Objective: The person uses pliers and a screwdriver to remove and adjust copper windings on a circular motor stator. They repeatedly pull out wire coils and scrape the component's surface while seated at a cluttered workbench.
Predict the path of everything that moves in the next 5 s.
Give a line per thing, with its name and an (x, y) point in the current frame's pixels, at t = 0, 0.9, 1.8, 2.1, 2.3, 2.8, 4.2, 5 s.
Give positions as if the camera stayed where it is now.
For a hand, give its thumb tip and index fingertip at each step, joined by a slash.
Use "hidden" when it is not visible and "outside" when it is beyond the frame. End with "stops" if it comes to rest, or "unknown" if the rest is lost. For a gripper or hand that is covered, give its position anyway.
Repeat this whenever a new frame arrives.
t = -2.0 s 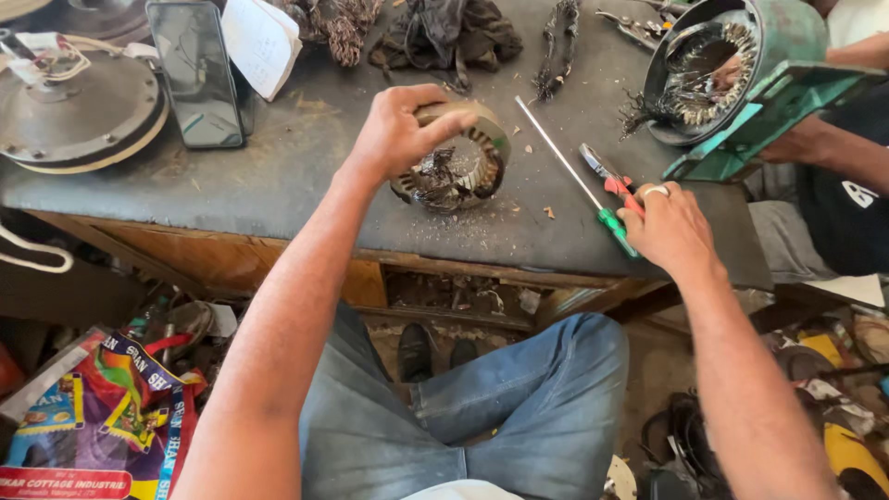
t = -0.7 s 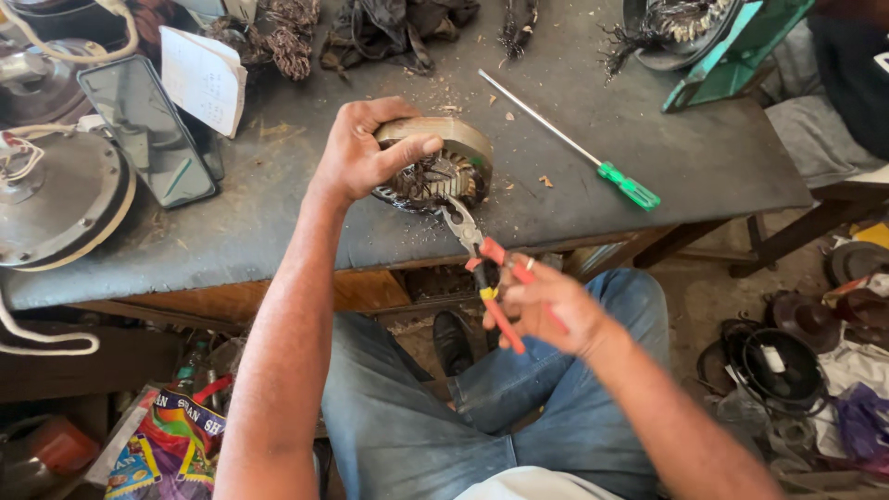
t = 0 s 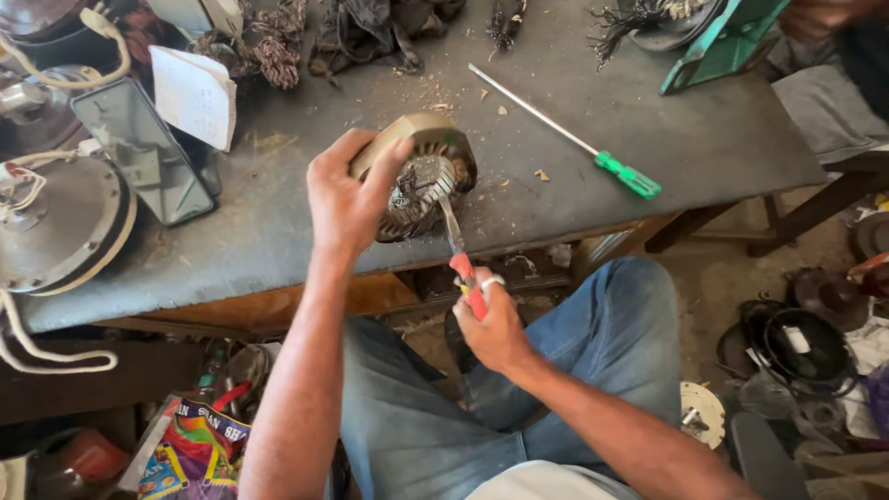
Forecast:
circular metal motor stator: (414, 174) (402, 174) (500, 165) (434, 157) (413, 161) (429, 163) (424, 161) (436, 162)
red-handled pliers: (460, 258) (466, 259) (487, 252) (437, 232) (450, 236) (451, 236) (452, 232) (448, 229)
left hand: (407, 146)/(396, 148) (378, 155)/(371, 148) (536, 167)/(496, 147) (433, 140)/(406, 127) (403, 141)/(379, 133) (438, 148)/(408, 138) (425, 146)/(396, 142) (452, 167)/(412, 156)
right hand: (460, 304)/(463, 275) (481, 290)/(464, 267) (490, 274)/(517, 242) (430, 293)/(443, 289) (458, 291)/(452, 268) (458, 299)/(463, 288) (464, 268)/(467, 263) (459, 263)/(457, 243)

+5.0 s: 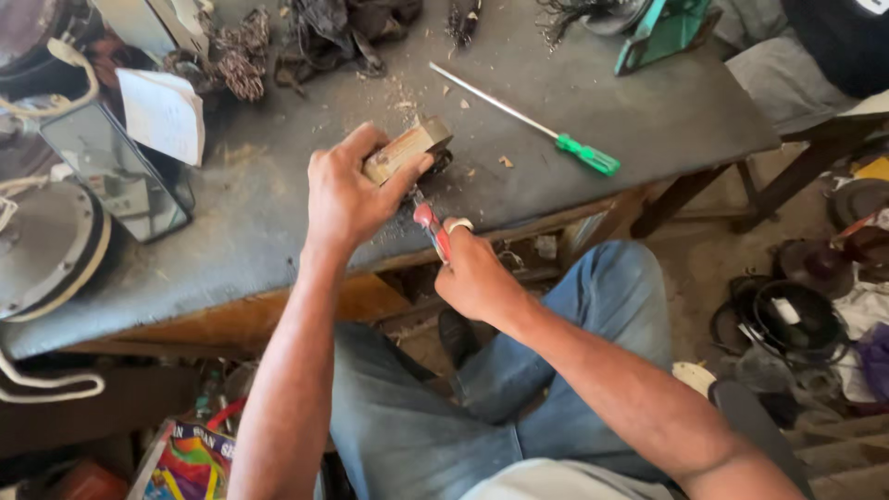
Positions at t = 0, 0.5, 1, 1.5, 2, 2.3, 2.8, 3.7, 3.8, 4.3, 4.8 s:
circular metal motor stator: (408, 157) (393, 140) (390, 127) (379, 125) (373, 134) (369, 127) (369, 133) (410, 90) (412, 89) (415, 95) (409, 101)
red-handled pliers: (429, 222) (428, 198) (414, 178) (396, 177) (550, 166) (540, 104) (521, 102) hidden hidden hidden hidden
left hand: (424, 160)/(385, 153) (397, 100)/(368, 114) (404, 51)/(354, 68) (373, 99)/(350, 99) (350, 107)/(370, 100) (342, 102)/(370, 103) (348, 108)/(356, 121) (379, 86)/(325, 30) (390, 73)/(347, 34) (405, 59)/(380, 51) (393, 95)/(366, 38)
right hand: (443, 255)/(438, 235) (435, 240)/(444, 235) (438, 206)/(429, 181) (412, 226)/(398, 194) (554, 219)/(584, 204) (552, 150)/(562, 117) (547, 136)/(559, 138) (576, 140)/(616, 105) (574, 141)/(625, 104) (576, 140)/(586, 129) (414, 212)/(390, 206)

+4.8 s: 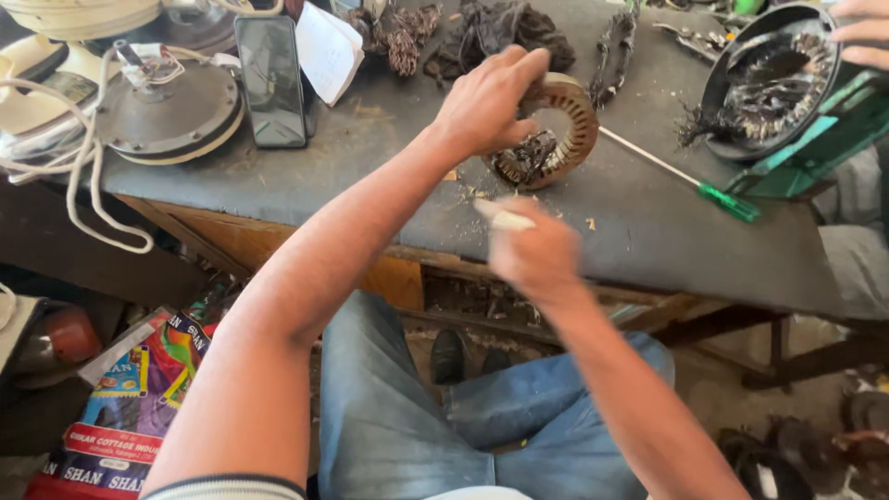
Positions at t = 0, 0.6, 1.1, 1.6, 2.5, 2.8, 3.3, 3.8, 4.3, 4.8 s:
circular metal motor stator: (545, 132) (544, 148) (532, 153) (513, 156) (529, 160) (532, 168) (538, 181) (492, 139) (511, 143) (508, 150)
red-handled pliers: hidden hidden hidden hidden hidden hidden (647, 94) (647, 94) (643, 89) (708, 293)
left hand: (531, 122)/(537, 67) (561, 144)/(531, 104) (528, 142)/(529, 123) (506, 160)/(501, 142) (522, 167)/(538, 146) (515, 216)/(523, 182) (523, 211)/(511, 189) (475, 155)/(475, 82) (496, 202)/(511, 107) (528, 124)/(496, 102)
right hand: (502, 227)/(484, 213) (427, 174)/(433, 160) (677, 314)/(662, 298) (516, 215)/(547, 181) (510, 211)/(519, 195) (638, 237)/(631, 221) (625, 252)/(625, 231) (647, 178)/(643, 158) (642, 111)/(631, 99) (761, 248)/(715, 246)

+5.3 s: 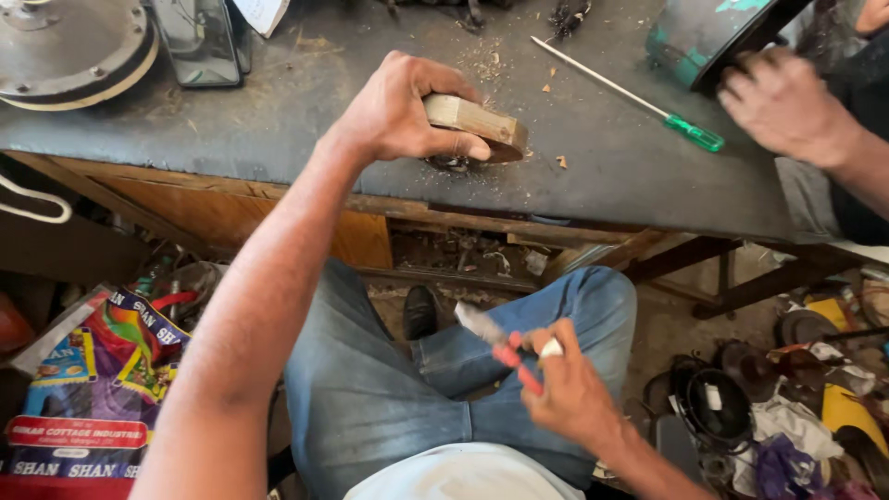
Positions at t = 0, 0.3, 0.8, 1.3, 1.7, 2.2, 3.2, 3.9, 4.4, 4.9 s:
circular metal motor stator: (472, 131) (464, 133) (472, 126) (489, 131) (496, 127) (496, 132) (465, 141) (480, 128) (482, 118) (479, 117)
red-handled pliers: (507, 353) (513, 263) (497, 218) (488, 247) (487, 243) (498, 248) (514, 264) (617, 141) stops
long green-handled screwdriver: (628, 93) (628, 93) (628, 93) (628, 93) (628, 93) (628, 93) (628, 93) (599, 98) (637, 273) (613, 253)
left hand: (480, 153)/(471, 99) (470, 150)/(457, 106) (488, 137)/(469, 97) (515, 119)/(494, 90) (534, 105)/(501, 80) (518, 119)/(482, 88) (473, 132)/(440, 112) (518, 124)/(481, 81) (503, 102)/(464, 84) (500, 101)/(454, 86)
right hand: (533, 375)/(523, 340) (537, 327)/(512, 281) (519, 256)/(513, 246) (489, 298)/(481, 272) (473, 286)/(466, 255) (492, 293)/(497, 298) (527, 303)/(504, 283) (648, 133)/(647, 112) (727, 354)/(716, 313) (681, 320)/(674, 281)

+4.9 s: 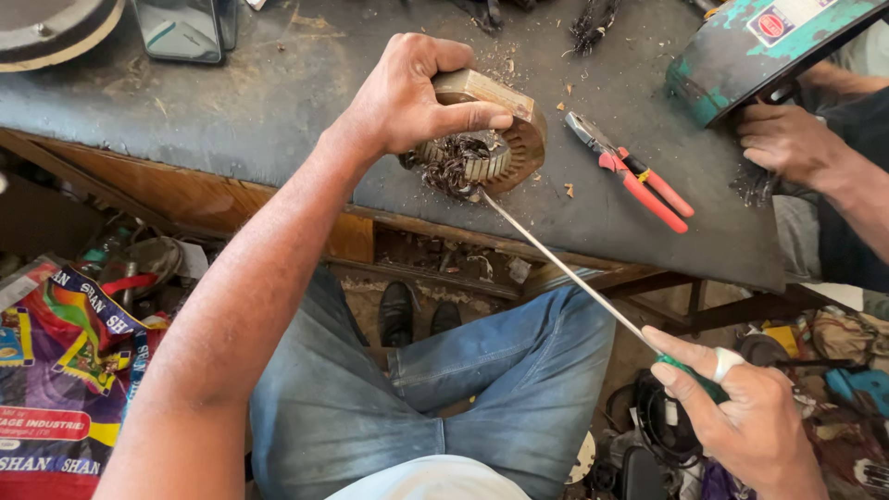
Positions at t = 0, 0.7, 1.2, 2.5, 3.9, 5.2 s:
circular metal motor stator: (479, 135) (486, 133) (495, 134) (477, 126) (517, 157) (506, 150)
red-handled pliers: (625, 168) (625, 168) (625, 168) (625, 168) (625, 168) (533, 303)
long green-handled screwdriver: (604, 303) (614, 274) (633, 306) (588, 320) (604, 314) (703, 151)
left hand: (504, 123)/(455, 96) (516, 117)/(472, 101) (523, 119)/(483, 104) (498, 99)/(468, 94) (531, 147)/(471, 143) (531, 139)/(492, 109)
right hand: (663, 373)/(660, 330) (712, 351)/(681, 313) (733, 386)/(698, 349) (662, 406)/(645, 373) (524, 336)/(502, 307) (552, 363)/(539, 336)

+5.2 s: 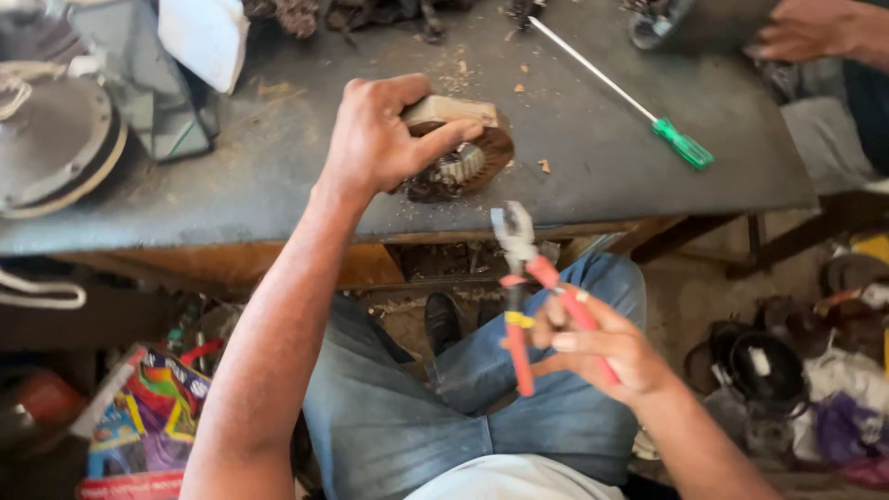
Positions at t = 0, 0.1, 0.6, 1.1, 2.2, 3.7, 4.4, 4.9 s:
circular metal motor stator: (456, 147) (464, 151) (467, 148) (479, 145) (478, 138) (451, 152) (430, 139) (425, 131)
red-handled pliers: (531, 282) (509, 271) (513, 244) (490, 245) (479, 246) (491, 246) (472, 222) (466, 219)
left hand: (473, 130)/(432, 113) (479, 132)/(436, 117) (477, 137)/(429, 131) (506, 138)/(448, 130) (520, 105)/(462, 88) (565, 117)/(536, 100) (436, 121)/(393, 123) (433, 108)/(381, 131)
right hand: (562, 335)/(546, 312) (550, 324)/(519, 279) (564, 278)/(540, 269) (512, 290)/(479, 266) (470, 280)/(482, 242) (485, 256)/(511, 229) (486, 250)/(474, 240) (484, 243)/(469, 242)

